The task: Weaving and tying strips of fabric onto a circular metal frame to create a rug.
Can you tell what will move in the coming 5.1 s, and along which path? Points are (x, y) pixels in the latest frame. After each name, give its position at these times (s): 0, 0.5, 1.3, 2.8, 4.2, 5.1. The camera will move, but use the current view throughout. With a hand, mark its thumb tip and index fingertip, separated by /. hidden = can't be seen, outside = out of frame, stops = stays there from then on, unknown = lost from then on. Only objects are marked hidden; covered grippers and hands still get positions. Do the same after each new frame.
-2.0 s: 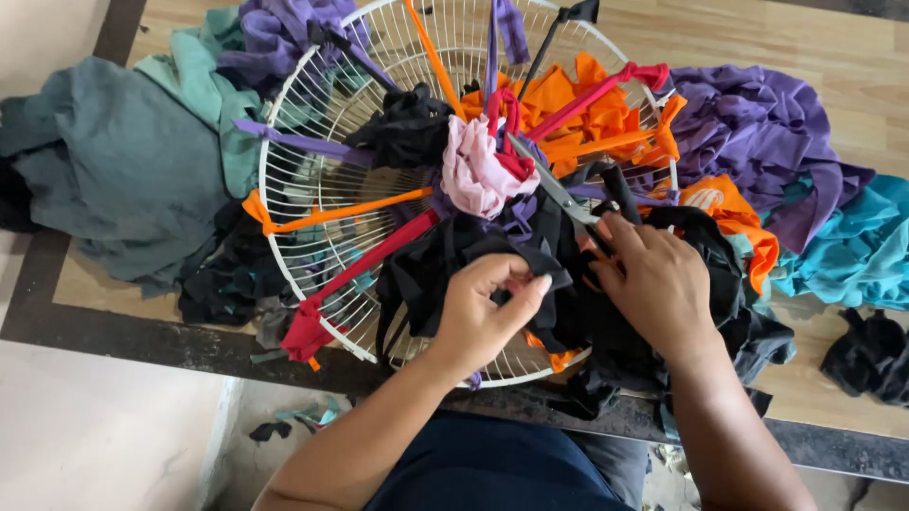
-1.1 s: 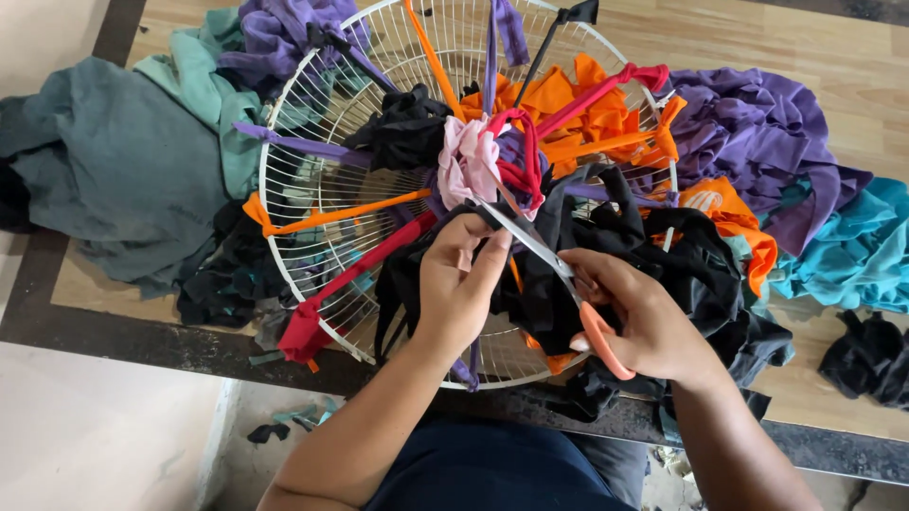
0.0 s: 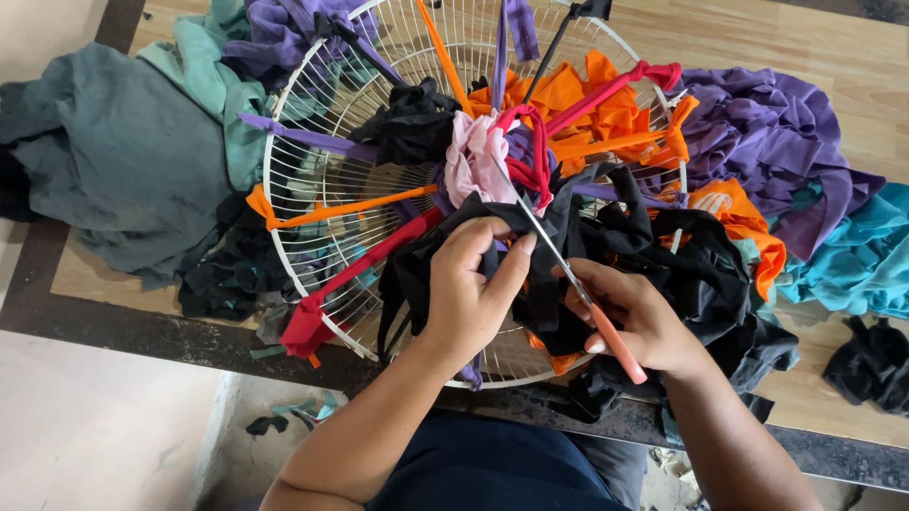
orange-handled scissors: (577, 284) (575, 282) (604, 213) stops
black fabric strip: (511, 219) (509, 218) (564, 259) (569, 277) (602, 269) (590, 274)
left hand: (529, 242)/(515, 236) (527, 242)/(517, 242) (546, 260)/(566, 259) (559, 298)/(552, 258) (586, 285)/(578, 270) (574, 290)/(569, 272)
right hand: (583, 355)/(558, 272) (578, 355)/(567, 270) (572, 297)/(597, 265) (592, 290)/(595, 280) (654, 262)/(625, 246) (616, 286)/(615, 259)

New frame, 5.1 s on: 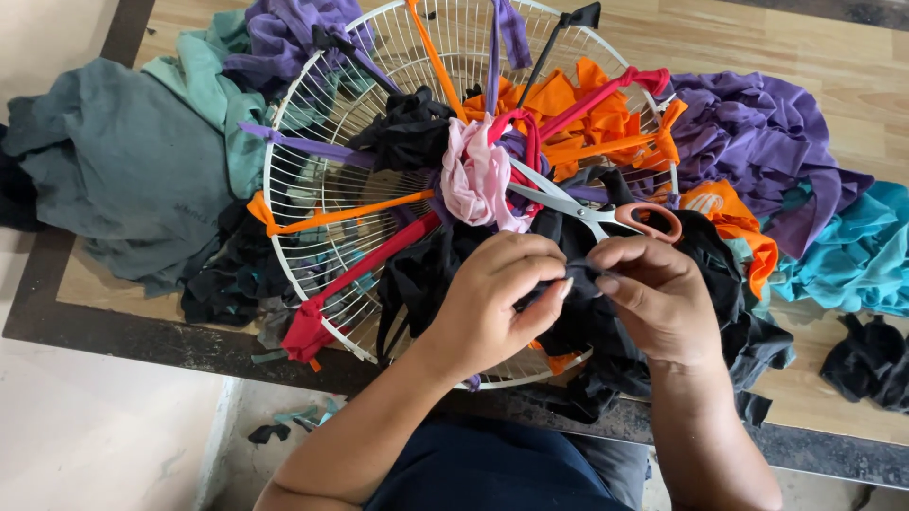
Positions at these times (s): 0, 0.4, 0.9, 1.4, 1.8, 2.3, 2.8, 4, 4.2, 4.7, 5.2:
orange-handled scissors: (594, 216) (594, 216) (594, 216) (594, 216) (594, 216) (594, 216) (594, 216) (630, 234) (613, 265) (595, 268) (600, 269)
black fabric strip: (582, 275) (589, 280) (589, 286) (587, 267) (587, 268) (580, 267) (591, 272) (540, 232) (535, 235) (546, 241) (545, 235)
left hand: (566, 291)/(560, 273) (569, 294)/(562, 272) (571, 297)/(568, 278) (572, 284)/(566, 265) (573, 293)/(575, 269) (571, 285)/(567, 269) (579, 290)/(576, 274) (528, 249)/(521, 236) (526, 252)/(521, 232) (531, 263)/(529, 252) (534, 258)/(532, 246)
right hand: (609, 287)/(607, 260) (607, 286)/(606, 257) (609, 285)/(606, 268) (597, 290)/(603, 274) (594, 287)/(601, 278) (599, 288)/(606, 263) (604, 281)/(606, 271) (635, 288)/(642, 219) (628, 343)/(610, 253) (612, 337)/(599, 252) (610, 323)/(603, 261)

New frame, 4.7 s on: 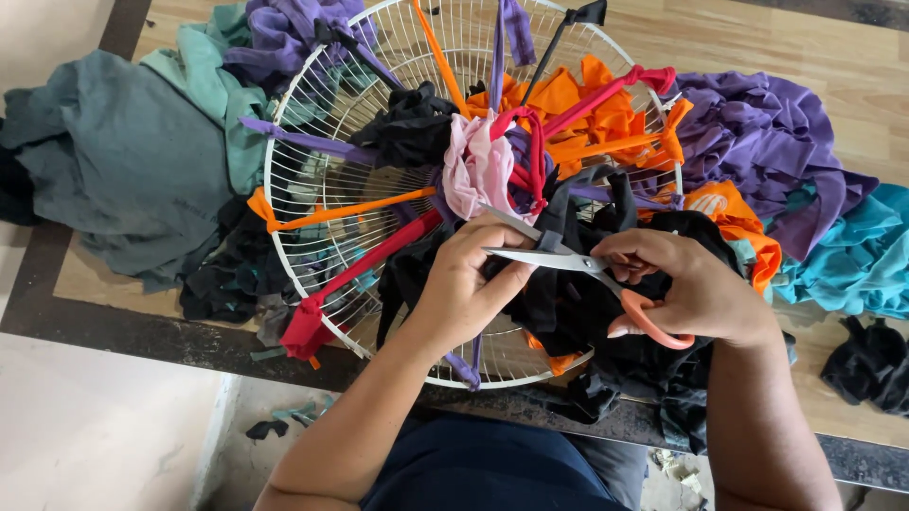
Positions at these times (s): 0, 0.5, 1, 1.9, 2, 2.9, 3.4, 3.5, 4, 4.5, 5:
orange-handled scissors: (596, 268) (602, 270) (591, 199) stops
black fabric strip: (548, 241) (548, 235) (559, 260) (577, 261) (609, 263) (601, 259) (593, 277) (591, 274) (583, 279) stops
left hand: (533, 263)/(531, 252) (536, 258)/(534, 246) (552, 270)/(545, 252) (487, 226)/(502, 216) (538, 250)/(556, 253) (620, 327)/(617, 332) (573, 269)/(590, 289) (583, 278)/(594, 296) (582, 301)/(581, 313) (582, 295)/(576, 311) (591, 313)/(586, 318)
right hand: (613, 338)/(601, 253) (611, 323)/(605, 261) (620, 234)/(620, 203) (658, 226)/(662, 239) (644, 240)/(651, 246) (635, 221)/(635, 215) (610, 297)/(627, 292) (603, 303)/(623, 298) (614, 332)/(619, 310) (621, 321)/(615, 306) (616, 329)/(619, 311)

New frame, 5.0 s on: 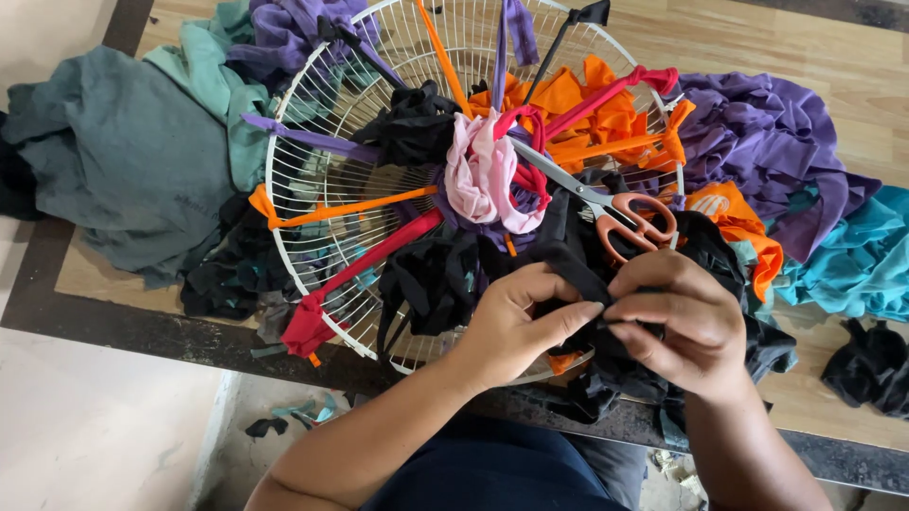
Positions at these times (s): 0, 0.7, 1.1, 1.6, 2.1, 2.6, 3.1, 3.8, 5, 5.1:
orange-handled scissors: (594, 197) (594, 197) (594, 200) (621, 202) (584, 259) (573, 263) (575, 267) (626, 265) (602, 209) (602, 209)
black fabric strip: (585, 282) (583, 281) (565, 254) (531, 223) (511, 206) (511, 221) (513, 222) (517, 215) (581, 283) (584, 287)
left hand: (591, 315)/(586, 320) (597, 322)/(589, 301) (567, 281)/(560, 286) (531, 237)/(531, 243) (521, 225)/(524, 229) (526, 232)/(521, 226) (532, 237)/(523, 227) (526, 235)/(523, 231) (566, 298)/(574, 243) (573, 303)/(580, 246)
right hand: (616, 331)/(620, 313) (606, 309)/(613, 300) (629, 258)/(635, 216) (648, 255)/(653, 197) (595, 337)/(595, 246) (578, 337)/(581, 248) (586, 330)/(585, 254) (625, 338)/(627, 243) (607, 261)/(613, 248) (584, 278)/(586, 269)

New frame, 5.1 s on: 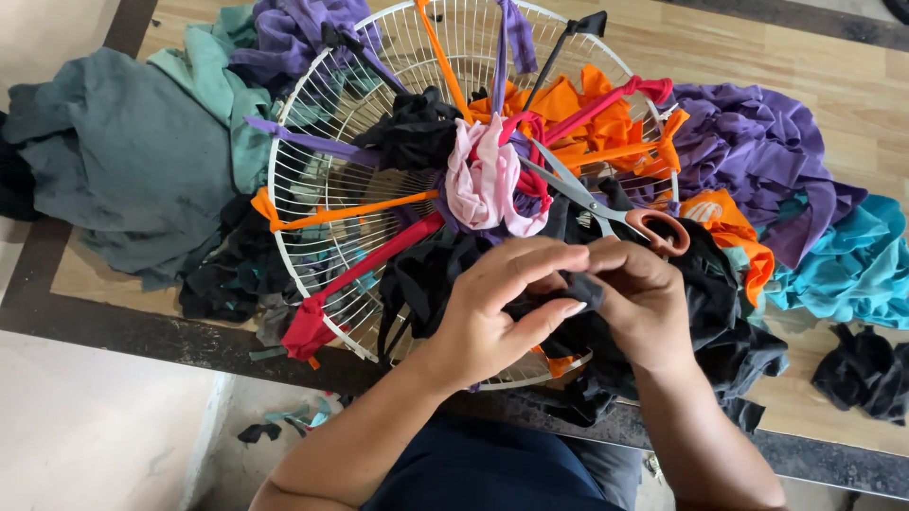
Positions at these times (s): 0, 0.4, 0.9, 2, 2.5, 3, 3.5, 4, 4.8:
black fabric strip: (582, 290) (583, 282) (581, 275) (579, 279) (586, 279) (579, 278) (570, 216) (580, 216) (568, 271)
left hand: (573, 305)/(581, 249) (563, 300)/(571, 257) (564, 285)/(565, 262) (563, 301)/(565, 284) (568, 297)/(569, 282) (568, 291)/(567, 265) (575, 197)/(570, 181) (483, 192)/(484, 182) (557, 285)/(558, 271)
right hand: (582, 282)/(583, 272) (609, 278)/(608, 272) (603, 274)/(604, 267) (584, 296)/(581, 287) (596, 294)/(591, 283) (590, 288)/(590, 280) (557, 278)/(548, 225) (676, 254)/(661, 249) (587, 286)/(583, 267)

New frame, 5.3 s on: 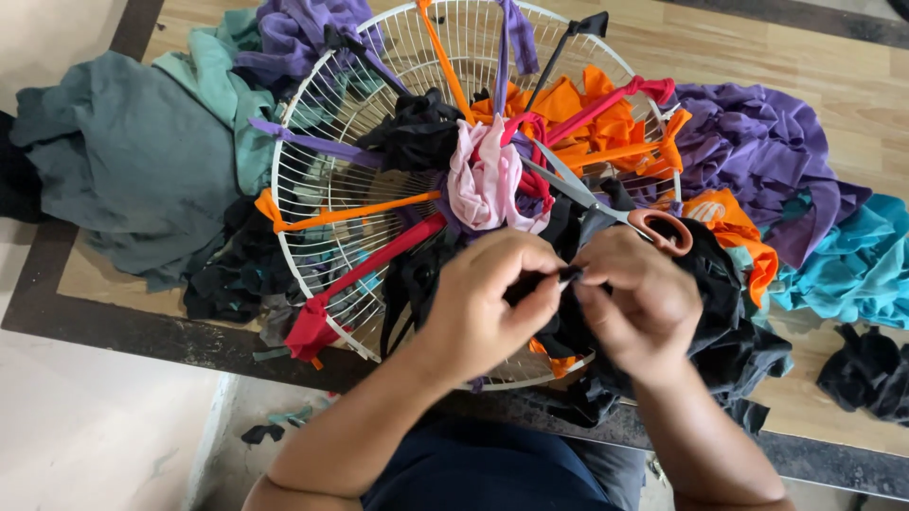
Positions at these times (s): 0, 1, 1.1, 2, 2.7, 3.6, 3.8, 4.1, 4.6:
black fabric strip: (568, 274) (588, 291) (590, 291) (608, 286) (591, 278) (600, 265) (617, 250) (598, 235) (595, 193)
left hand: (561, 283)/(550, 271) (556, 317)/(569, 305) (557, 320)/(570, 308) (573, 326)/(585, 309) (588, 307)/(581, 268) (550, 302)/(540, 241) (464, 284)/(463, 281) (457, 249)/(463, 247) (426, 210)/(443, 181)
right hand: (580, 286)/(588, 277) (617, 293)/(610, 281) (625, 292)/(612, 279) (653, 266)/(628, 271) (592, 290)/(592, 281) (715, 238)/(690, 245) (780, 235)/(764, 243) (745, 216)/(723, 203) (777, 200)/(772, 193)

